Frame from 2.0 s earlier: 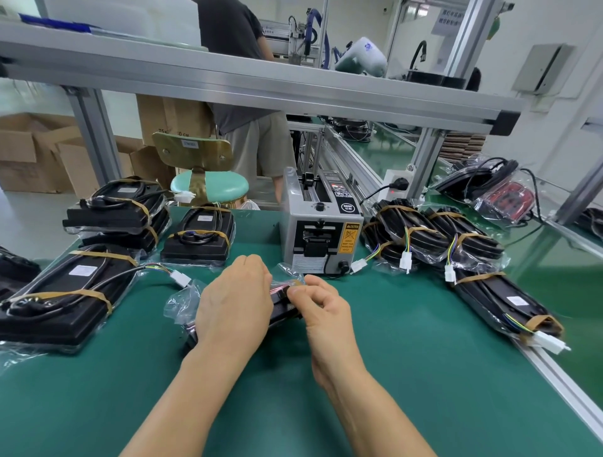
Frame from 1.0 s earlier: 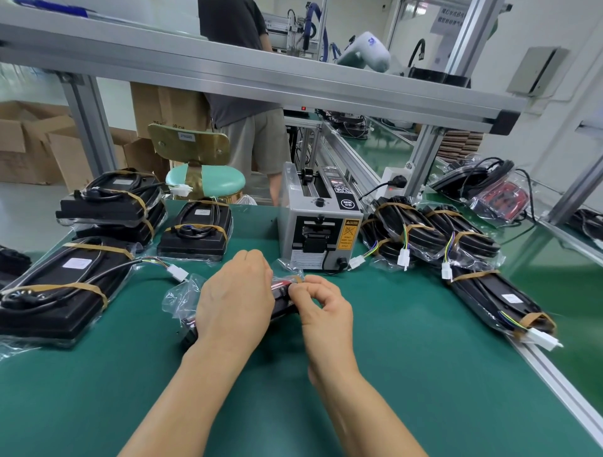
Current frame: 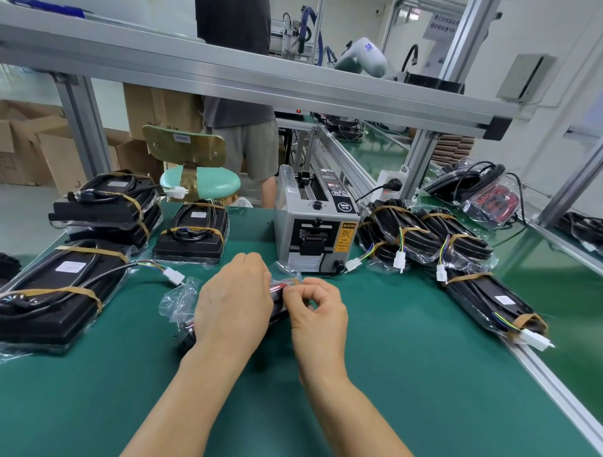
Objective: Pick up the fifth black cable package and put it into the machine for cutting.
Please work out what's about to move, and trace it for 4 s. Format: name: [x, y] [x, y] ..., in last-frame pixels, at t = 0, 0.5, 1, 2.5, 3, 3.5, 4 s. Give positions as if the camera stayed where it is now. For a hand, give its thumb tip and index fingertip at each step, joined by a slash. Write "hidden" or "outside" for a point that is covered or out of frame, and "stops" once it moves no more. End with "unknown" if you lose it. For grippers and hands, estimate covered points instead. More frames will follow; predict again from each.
left hand: [258, 264]/[258, 276] [261, 265]/[260, 278] [266, 272]/[272, 272] [274, 301]/[269, 276] [273, 301]/[271, 280] [273, 300]/[281, 277] [272, 303]/[280, 284]
right hand: [287, 292]/[281, 303] [295, 292]/[292, 287] [292, 285]/[284, 294] [283, 281]/[279, 293] [285, 277]/[278, 289] [280, 276]/[277, 287] [292, 277]/[306, 265]

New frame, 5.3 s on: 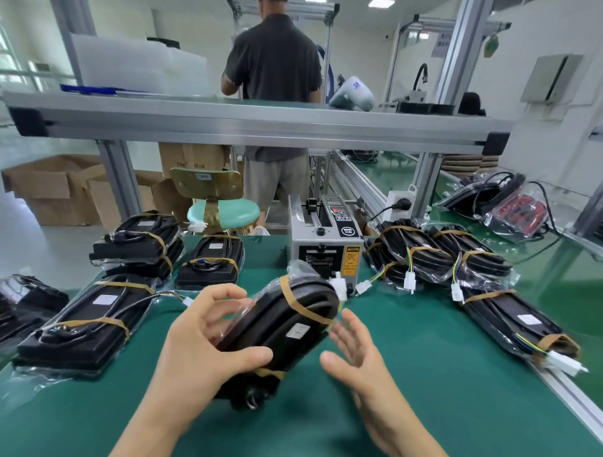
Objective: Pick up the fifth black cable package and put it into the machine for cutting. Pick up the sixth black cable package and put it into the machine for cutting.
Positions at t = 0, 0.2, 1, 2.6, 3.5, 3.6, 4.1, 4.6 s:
black bagged lamp unit with cable and rubber bands: [277, 335] [294, 342] [315, 371] [178, 220] [204, 238] [207, 240] [199, 243] [199, 243]
left hand: [269, 370]/[250, 302] [273, 373]/[262, 300] outside/[276, 334] [152, 229]/[161, 232] unknown
right hand: [312, 370]/[332, 311] [311, 411]/[306, 326] outside/[320, 358] unknown

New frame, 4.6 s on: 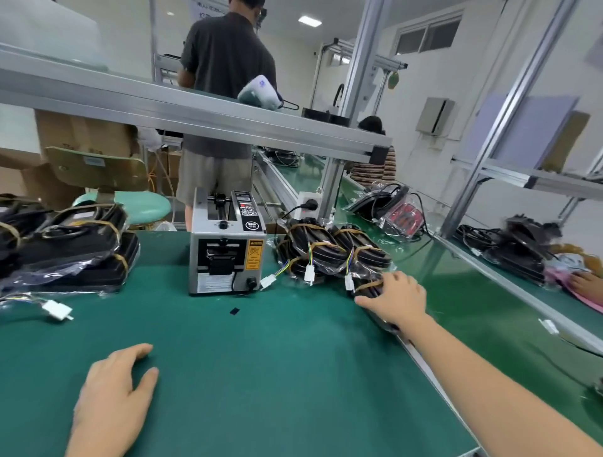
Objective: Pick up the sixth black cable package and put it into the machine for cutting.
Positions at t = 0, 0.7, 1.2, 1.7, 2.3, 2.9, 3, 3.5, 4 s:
black bagged lamp unit with cable and rubber bands: [318, 245] [312, 241] [290, 306] [182, 318] [158, 318] [137, 317] [141, 312] [141, 314] [135, 305]
left hand: [149, 379]/[149, 356] [159, 386]/[158, 357] [188, 332]/[188, 307] [175, 338]/[182, 282] [169, 349]/[133, 273] [161, 339]/[135, 286] [164, 334]/[135, 285] [155, 341]/[137, 295] [157, 332]/[146, 271]
right hand: [356, 297]/[384, 280] [327, 261]/[320, 233] [339, 313]/[318, 295] [256, 271]/[224, 249] [164, 263]/[158, 277] [230, 263]/[225, 265] [237, 262]/[232, 263] [227, 254]/[236, 258] [164, 268]/[157, 271]

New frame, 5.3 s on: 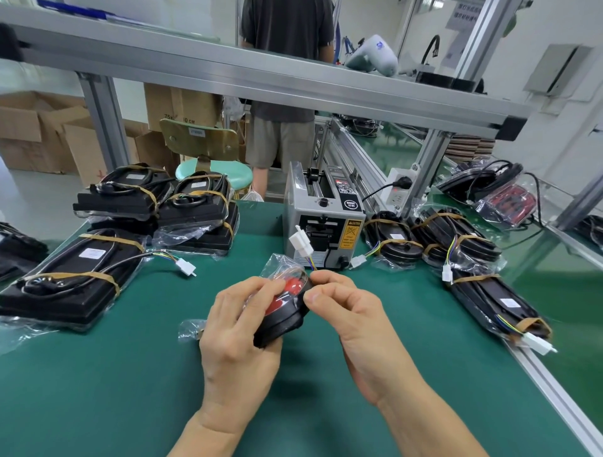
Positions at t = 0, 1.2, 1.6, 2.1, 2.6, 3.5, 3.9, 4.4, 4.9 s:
black bagged lamp unit with cable and rubber bands: [269, 313] [269, 314] [261, 312] [257, 314] [255, 309] [253, 322] [264, 314] stops
left hand: [268, 322]/[279, 279] [266, 324]/[276, 283] [266, 322]/[274, 279] [231, 330]/[217, 283] [261, 296]/[243, 262] [250, 352]/[241, 280] [255, 348]/[252, 297] [257, 354]/[252, 298] [254, 344]/[248, 292]
right hand: [300, 297]/[300, 308] [299, 284]/[308, 279] [272, 299]/[289, 284] [279, 353]/[298, 253] [285, 330]/[273, 277] [257, 273]/[271, 290] [335, 236]/[328, 241] [324, 230]/[328, 232] [328, 237]/[327, 234]

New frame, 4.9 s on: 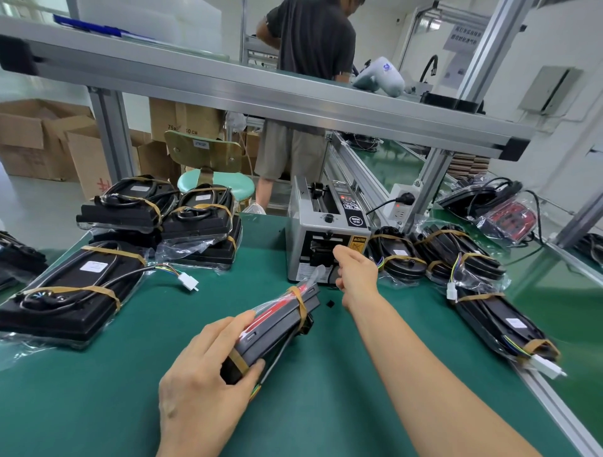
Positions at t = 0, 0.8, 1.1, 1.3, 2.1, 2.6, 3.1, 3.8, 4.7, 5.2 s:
small piece of black tape: hidden hidden hidden hidden hidden [219, 332] [229, 333] [218, 381] [222, 389] [280, 309]
left hand: [259, 366]/[254, 312] [259, 361]/[262, 306] [256, 366]/[256, 306] [256, 368]/[258, 308] [256, 361]/[256, 303] [247, 357]/[255, 298] [252, 350]/[255, 303] [238, 361]/[253, 304] [236, 358]/[256, 309] [250, 362]/[252, 306]
right hand: [333, 253]/[332, 250] [305, 257]/[303, 258] [337, 250]/[332, 246] [330, 244]/[331, 248] [286, 257]/[282, 264] [244, 318]/[233, 331] [240, 319]/[238, 321] [224, 367]/[218, 369] [227, 378]/[228, 380] [284, 306]/[288, 318]

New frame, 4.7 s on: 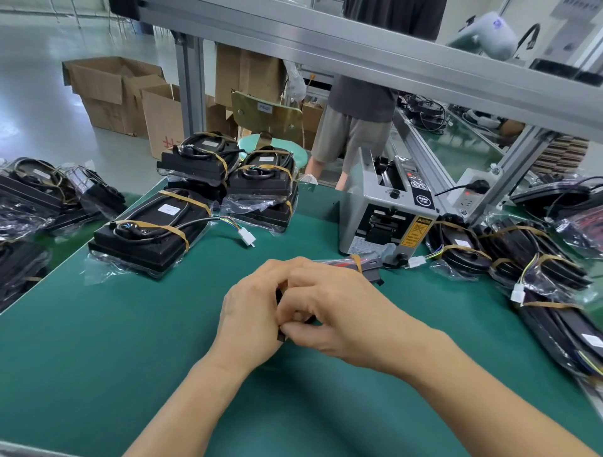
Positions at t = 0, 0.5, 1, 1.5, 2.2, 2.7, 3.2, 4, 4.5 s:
black bagged lamp unit with cable and rubber bands: [325, 285] [321, 292] [325, 297] [324, 298] [323, 297] [320, 296] [289, 299] [295, 301] [294, 304]
small piece of black tape: [282, 335] [345, 272] hidden hidden hidden hidden hidden hidden hidden
left hand: [294, 311]/[319, 268] [304, 318]/[314, 266] [312, 327]/[322, 276] [313, 327]/[322, 276] [312, 324]/[320, 273] [315, 327]/[324, 272] [286, 324]/[299, 268] [337, 320]/[348, 276] [336, 312]/[342, 269]
right hand: [287, 326]/[287, 328] [348, 270]/[353, 281] [315, 290]/[325, 304] [317, 288]/[319, 304] [325, 284]/[325, 280] [300, 295]/[319, 256] [337, 313]/[338, 262] [397, 231]/[393, 230] [386, 223]/[396, 229]

